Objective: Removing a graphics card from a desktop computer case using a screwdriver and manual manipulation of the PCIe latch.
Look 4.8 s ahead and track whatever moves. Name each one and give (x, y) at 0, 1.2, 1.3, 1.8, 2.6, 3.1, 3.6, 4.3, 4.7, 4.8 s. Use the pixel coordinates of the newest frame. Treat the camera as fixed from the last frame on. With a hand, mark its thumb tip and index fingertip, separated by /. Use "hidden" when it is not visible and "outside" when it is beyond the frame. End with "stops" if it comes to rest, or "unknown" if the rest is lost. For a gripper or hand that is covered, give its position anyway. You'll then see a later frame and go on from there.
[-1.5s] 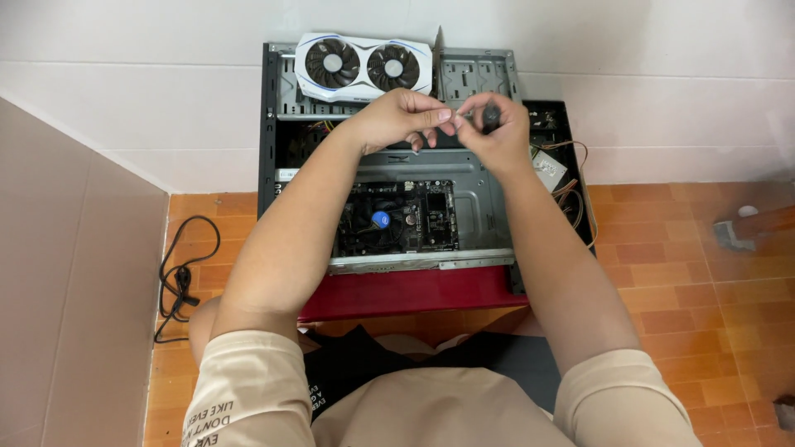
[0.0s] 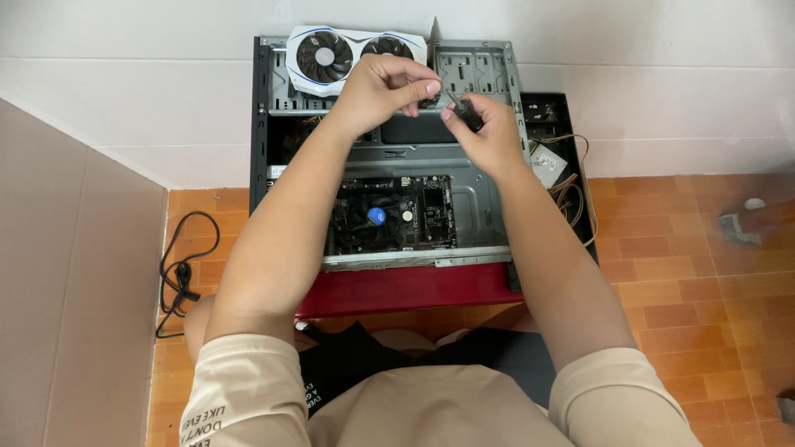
black-handled screwdriver: (458, 104) (452, 109) (452, 109) (424, 135) (376, 168) (360, 151) (356, 152) (350, 154) stops
left hand: (434, 91)/(436, 83) (432, 102)/(434, 91) (432, 101)/(433, 92) (386, 132)/(395, 125) (346, 173)/(351, 172) (334, 189)/(338, 175) (331, 197)/(333, 181) (294, 248)/(300, 236) (321, 187)/(326, 181) (322, 182)/(327, 178)
right hand: (447, 117)/(451, 120) (447, 122)/(451, 125) (447, 122)/(450, 124) (445, 144)/(432, 135) (391, 178)/(383, 163) (353, 164)/(347, 155) (351, 163)/(347, 155) (344, 171)/(343, 162) stops

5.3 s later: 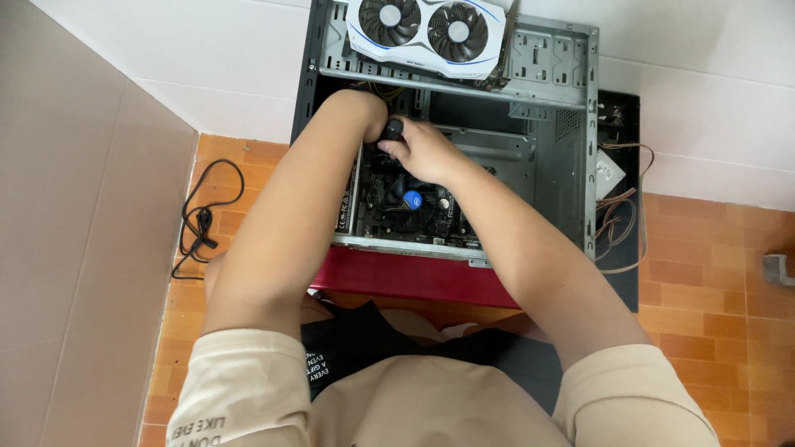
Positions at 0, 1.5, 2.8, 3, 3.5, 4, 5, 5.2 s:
left hand: (360, 137)/(365, 135) (375, 139)/(375, 115) (371, 142)/(377, 120) (371, 143)/(378, 118) (370, 141)/(377, 120) (370, 143)/(378, 122) (378, 136)/(381, 134) (378, 141)/(398, 119)
right hand: (386, 147)/(391, 144) (406, 159)/(390, 137) (403, 168)/(394, 149) (403, 168)/(393, 150) (407, 164)/(394, 147) (407, 164)/(392, 145) (378, 157)/(385, 140) (376, 153)/(381, 148)

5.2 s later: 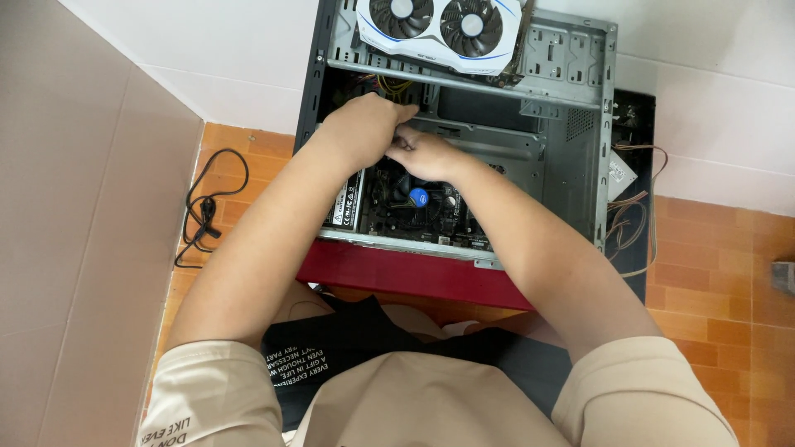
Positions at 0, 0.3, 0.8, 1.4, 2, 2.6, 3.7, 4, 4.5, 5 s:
black-handled screwdriver: (399, 139) (394, 124) (392, 122) (395, 115) (392, 118) (392, 128) (394, 120) stops
left hand: (388, 139)/(409, 117) (391, 140)/(389, 113) (383, 134)/(381, 117) (398, 128)/(389, 108) (387, 125)/(381, 116) (386, 133)/(393, 117) (386, 132)/(388, 115) (394, 135)/(392, 114) (393, 131)/(389, 109) (396, 130)/(389, 108)
right hand: (385, 151)/(391, 146) (389, 150)/(386, 148) (388, 147)/(394, 147) (386, 145)/(391, 142) (382, 142)/(386, 130) (388, 148)/(393, 152) (383, 143)/(385, 141) (385, 142)/(391, 148) stops

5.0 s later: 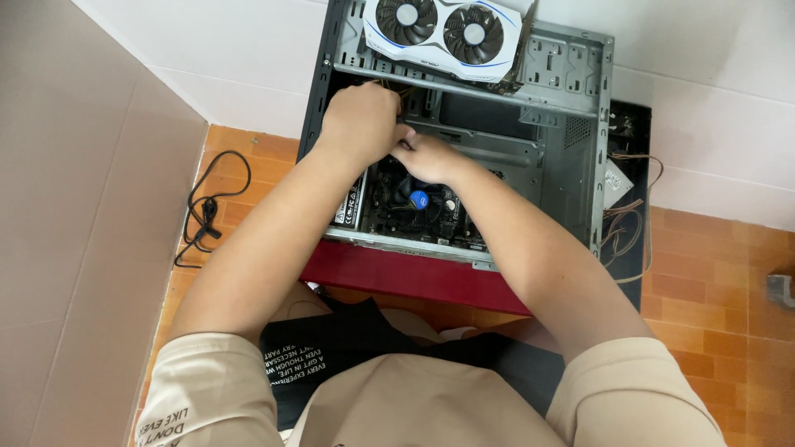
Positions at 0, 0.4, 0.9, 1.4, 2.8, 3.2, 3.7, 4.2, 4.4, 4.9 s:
black-handled screwdriver: (400, 122) (399, 121) (400, 122) (399, 124) (402, 131) (404, 135) (405, 131) (411, 133) (417, 138) hidden
left hand: (402, 135)/(395, 113) (399, 135)/(392, 112) (399, 136)/(397, 108) (396, 134)/(399, 117) (398, 132)/(370, 120) (379, 118)/(375, 124) (378, 111)/(378, 122) (383, 111)/(384, 122) (383, 113)/(385, 123) (388, 124)/(380, 124)
right hand: (393, 146)/(398, 153) (390, 149)/(397, 154) (393, 149)/(396, 154) (392, 144)/(401, 146) (395, 144)/(397, 149) (389, 142)/(392, 135) (396, 137)/(393, 130) (395, 136)/(398, 132) (405, 148)/(408, 133) (564, 79)/(556, 80)

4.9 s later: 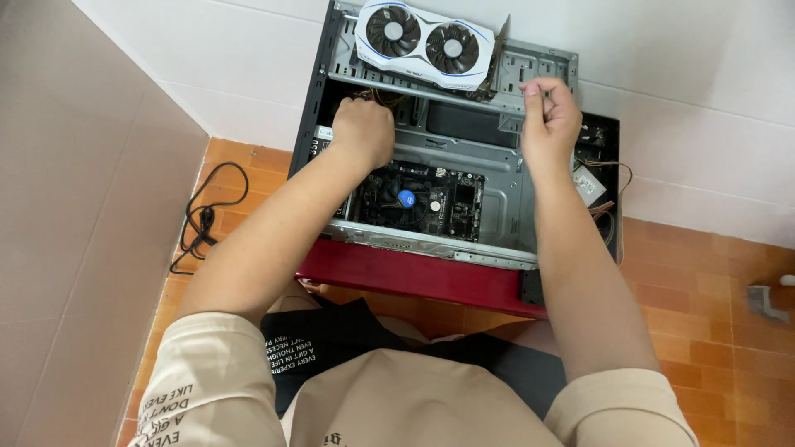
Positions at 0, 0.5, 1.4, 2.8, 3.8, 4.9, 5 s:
left hand: (377, 135)/(370, 134) (375, 131)/(364, 134) (372, 139)/(364, 136) (363, 133)/(371, 135) (384, 133)/(382, 134) (435, 176)/(444, 158) (433, 174)/(445, 157)
right hand: (531, 89)/(524, 90) (498, 102)/(488, 104) (480, 119)/(471, 121) (470, 131)/(464, 137) (474, 129)/(467, 133) (500, 131)/(503, 144) (508, 176)/(512, 189)

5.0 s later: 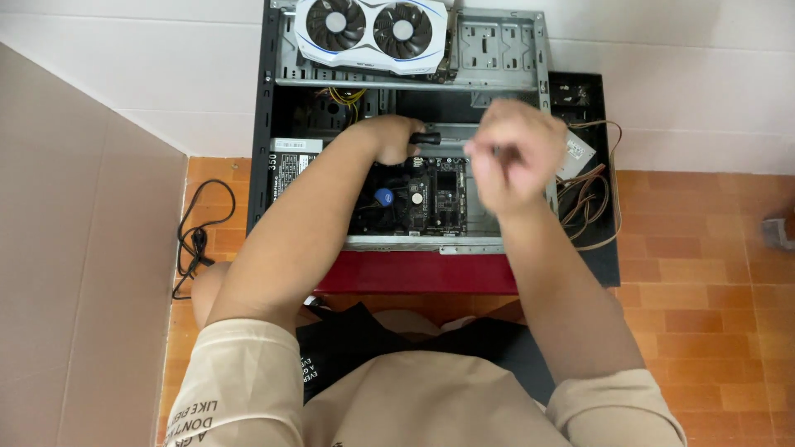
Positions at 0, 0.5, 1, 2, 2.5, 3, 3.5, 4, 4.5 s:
right hand: (472, 145)/(477, 157) (560, 405)/outside outside (490, 277)/(492, 288) (429, 426)/(431, 435) outside (600, 291)/(597, 290) (568, 272)/(569, 257) (562, 260)/(567, 252)

